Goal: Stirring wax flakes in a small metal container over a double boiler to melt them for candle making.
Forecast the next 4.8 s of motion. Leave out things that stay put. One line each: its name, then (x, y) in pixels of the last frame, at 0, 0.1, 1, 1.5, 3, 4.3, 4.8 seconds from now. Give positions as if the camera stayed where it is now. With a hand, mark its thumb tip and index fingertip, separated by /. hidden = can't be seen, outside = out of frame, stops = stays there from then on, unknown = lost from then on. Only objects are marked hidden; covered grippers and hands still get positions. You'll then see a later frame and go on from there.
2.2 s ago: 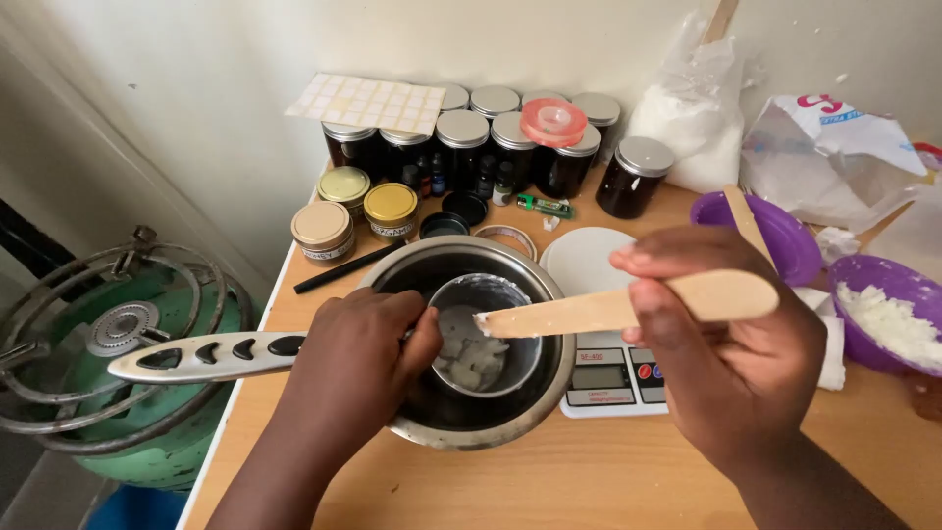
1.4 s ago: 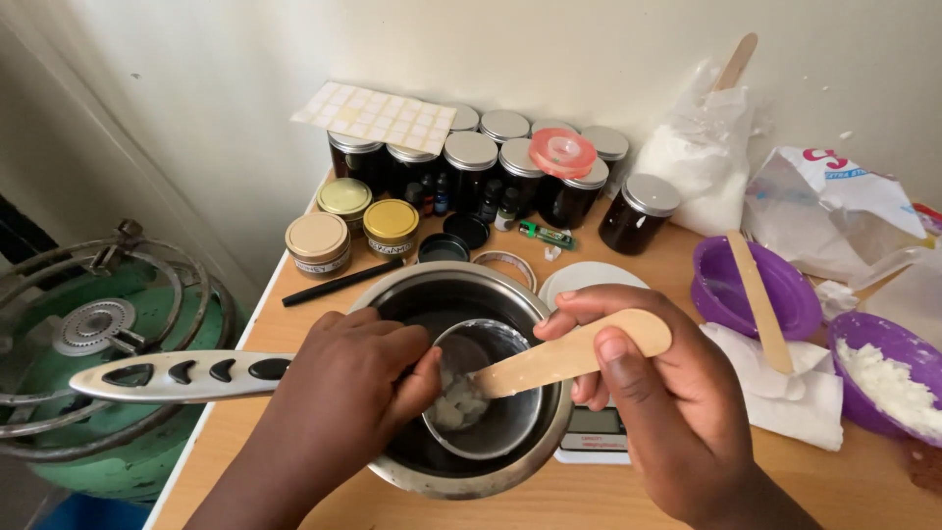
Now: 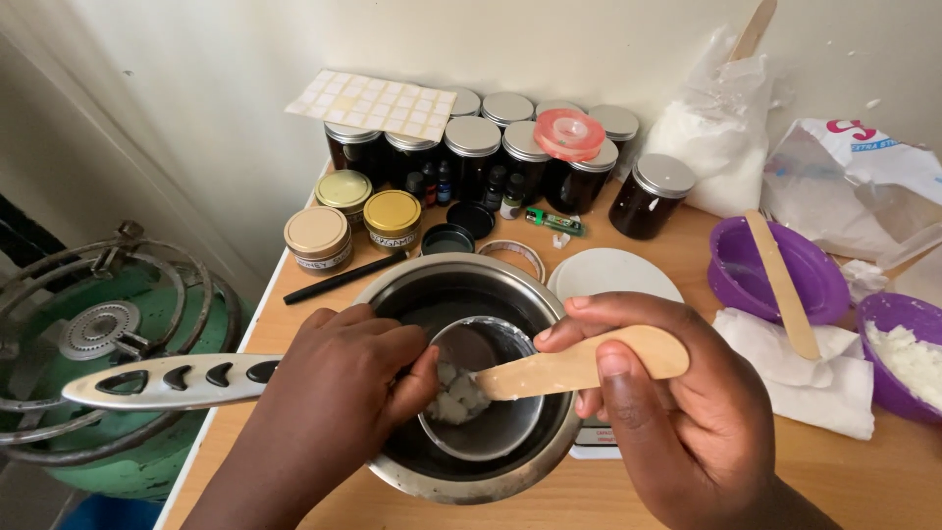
wooden stirring stick: (577, 368) (578, 367) (551, 389) (554, 388) (545, 372) (550, 386) (541, 394)
right hand: (612, 354)/(578, 310) (611, 354)/(578, 311) (578, 380)/(542, 334) (573, 398)/(532, 363) (584, 363)/(549, 334) (575, 388)/(534, 359) (560, 402)/(519, 374)

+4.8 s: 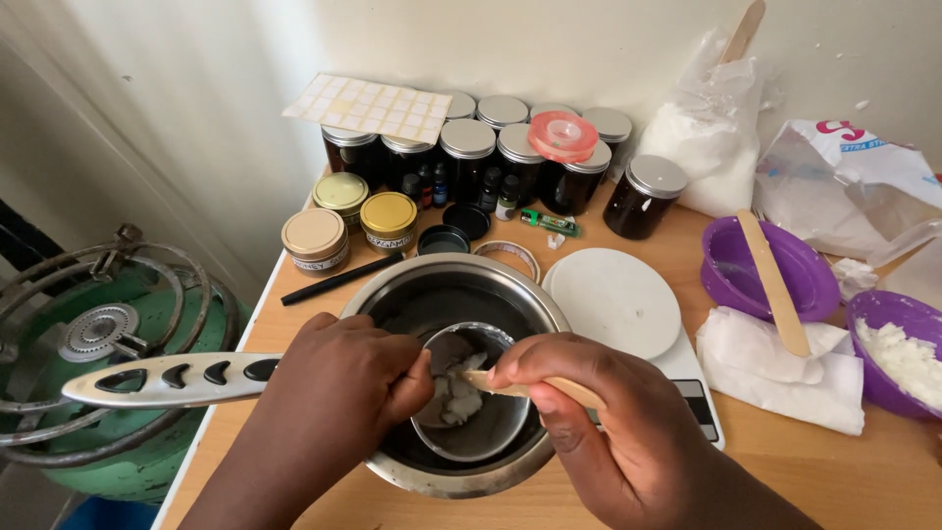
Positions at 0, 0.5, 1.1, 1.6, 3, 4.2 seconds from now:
wooden stirring stick: (530, 387) (520, 372) (534, 399) (532, 406) (539, 385) (550, 368)
right hand: (548, 395)/(508, 369) (535, 374)/(505, 349) (547, 402)/(509, 381) (530, 413)/(492, 399) (547, 393)/(508, 374) (567, 374)/(529, 348)

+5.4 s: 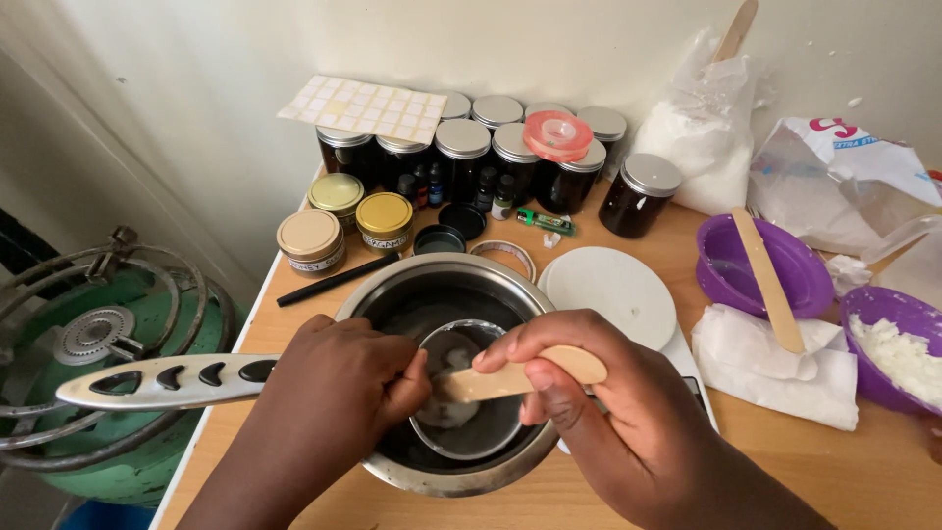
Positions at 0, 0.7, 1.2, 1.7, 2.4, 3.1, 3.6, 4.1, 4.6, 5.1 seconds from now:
wooden stirring stick: (518, 377) (523, 370) (539, 374) (551, 359) (549, 339) (562, 301) (553, 315) (522, 339) (538, 332) (545, 349)
small metal cup with wax: (468, 389) (467, 389) (470, 388) (465, 385) (470, 351) (476, 334) (470, 361) (479, 373) stops
left hand: (428, 359)/(381, 399) (426, 357)/(378, 400) (423, 358)/(376, 399) (420, 353)/(372, 400) (427, 315)/(384, 362) (431, 305)/(429, 301) (425, 328)/(426, 333) (445, 343)/(447, 332) (429, 334)/(436, 331) (431, 337)/(449, 318)
right hand: (545, 375)/(509, 357) (554, 382)/(521, 357) (556, 376)/(506, 354) (586, 355)/(554, 335) (585, 326)/(550, 299) (594, 277)/(566, 262) (588, 299)/(561, 269) (548, 322)/(517, 299) (552, 342)/(514, 315) (565, 327)/(528, 333)

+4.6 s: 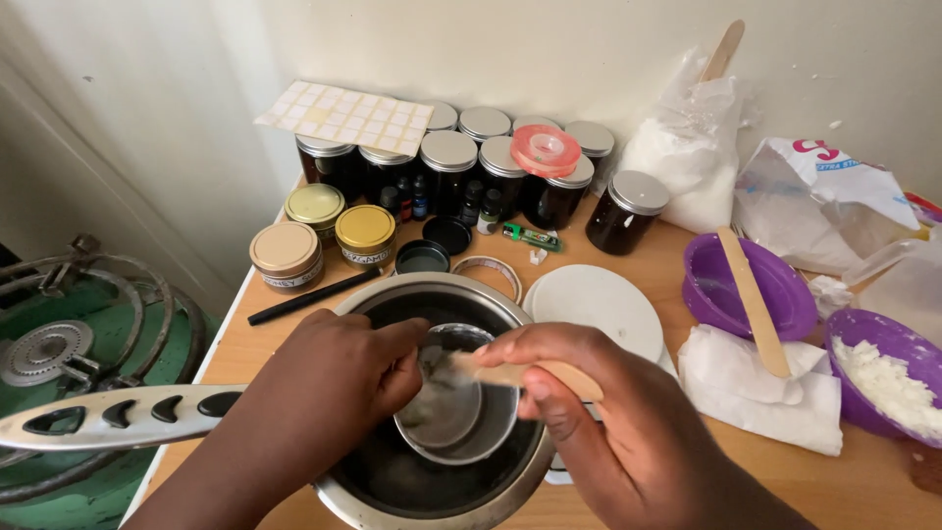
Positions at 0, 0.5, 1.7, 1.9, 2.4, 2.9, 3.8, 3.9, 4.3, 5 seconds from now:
wooden stirring stick: (525, 375) (532, 394) (539, 376) (519, 402) (525, 409) (515, 402) (514, 404) (523, 401) (520, 405) (523, 379)
left hand: (409, 361)/(417, 357) (411, 365)/(430, 343) (413, 368)/(423, 363) (415, 369)/(437, 349) (412, 362)/(434, 345) (416, 374)/(436, 351) (408, 372)/(430, 347) (405, 367)/(429, 346) (397, 359)/(422, 341) (401, 361)/(416, 354)
right hand: (540, 389)/(499, 355) (555, 371)/(514, 373) (558, 386)/(515, 362) (534, 382)/(502, 373) (535, 400)/(489, 396) (530, 399)/(486, 388) (524, 409)/(473, 393) (530, 397)/(481, 390) (528, 395)/(486, 388) (543, 372)/(501, 362)

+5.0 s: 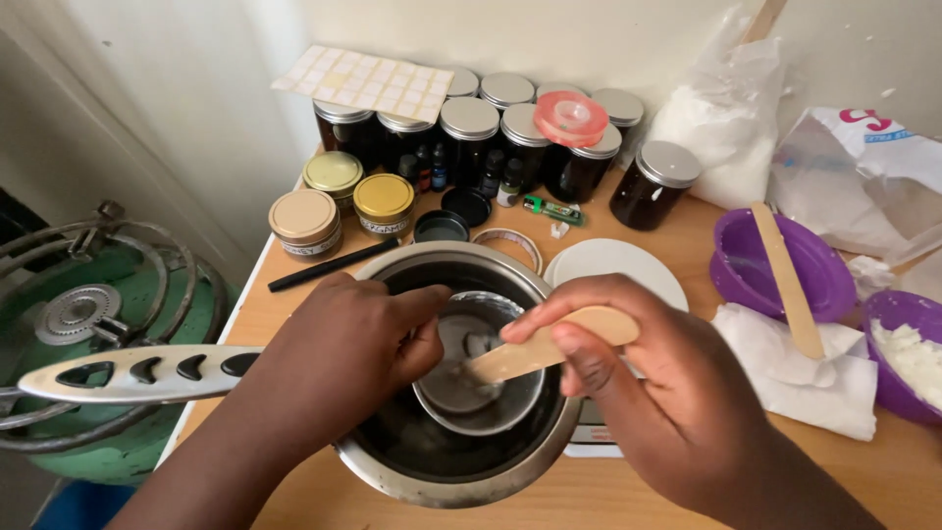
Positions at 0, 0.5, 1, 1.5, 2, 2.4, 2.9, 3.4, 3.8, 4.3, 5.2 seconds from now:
wooden stirring stick: (551, 346) (547, 364) (542, 350) (554, 352) (552, 345) (549, 356) (567, 334) (561, 353) (566, 340) (572, 338) (549, 359)
left hand: (421, 329)/(436, 323) (426, 332)/(428, 333) (421, 330)/(421, 335) (421, 325)/(431, 311) (431, 336)/(451, 309) (434, 334)/(437, 330) (433, 338)/(455, 310) (427, 335)/(437, 333) (429, 336)/(449, 317) (427, 336)/(435, 334) (428, 333)/(444, 316)
right hand: (573, 339)/(527, 329) (557, 362)/(515, 352) (566, 361)/(520, 339) (579, 357)/(537, 329) (562, 364)/(516, 330) (584, 339)/(540, 330) (588, 349)/(544, 316) (574, 345)/(536, 337) (595, 359)/(552, 320) (597, 331)/(557, 312) (568, 351)/(520, 342)

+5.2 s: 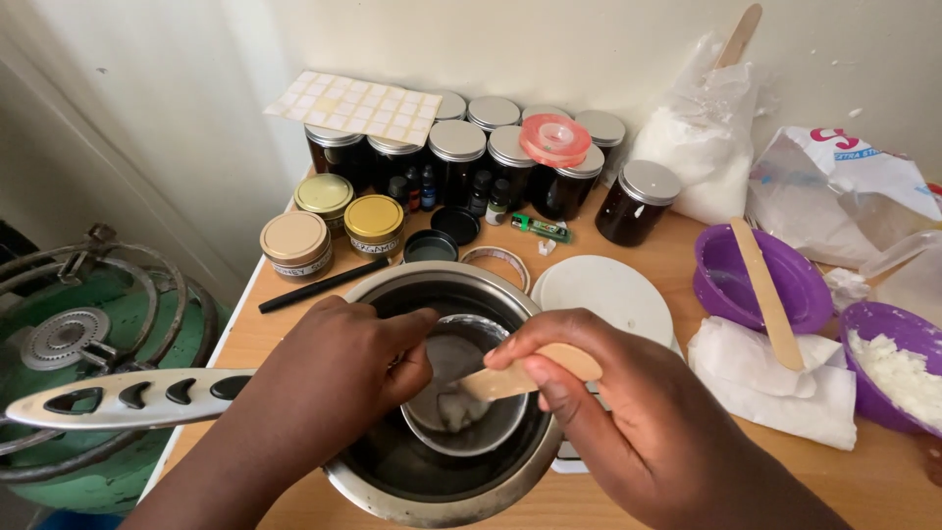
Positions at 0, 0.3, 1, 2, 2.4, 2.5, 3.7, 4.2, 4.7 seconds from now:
wooden stirring stick: (527, 374) (526, 379) (534, 368) (517, 393) (546, 367) (512, 390) (533, 361) (540, 350) (552, 330)
right hand: (543, 367)/(500, 358) (545, 378)/(500, 359) (553, 361)/(515, 354) (533, 381)/(498, 371) (572, 364)/(533, 345) (528, 378)/(490, 367) (561, 357)/(517, 343) (559, 367)/(516, 331) (579, 323)/(547, 308)

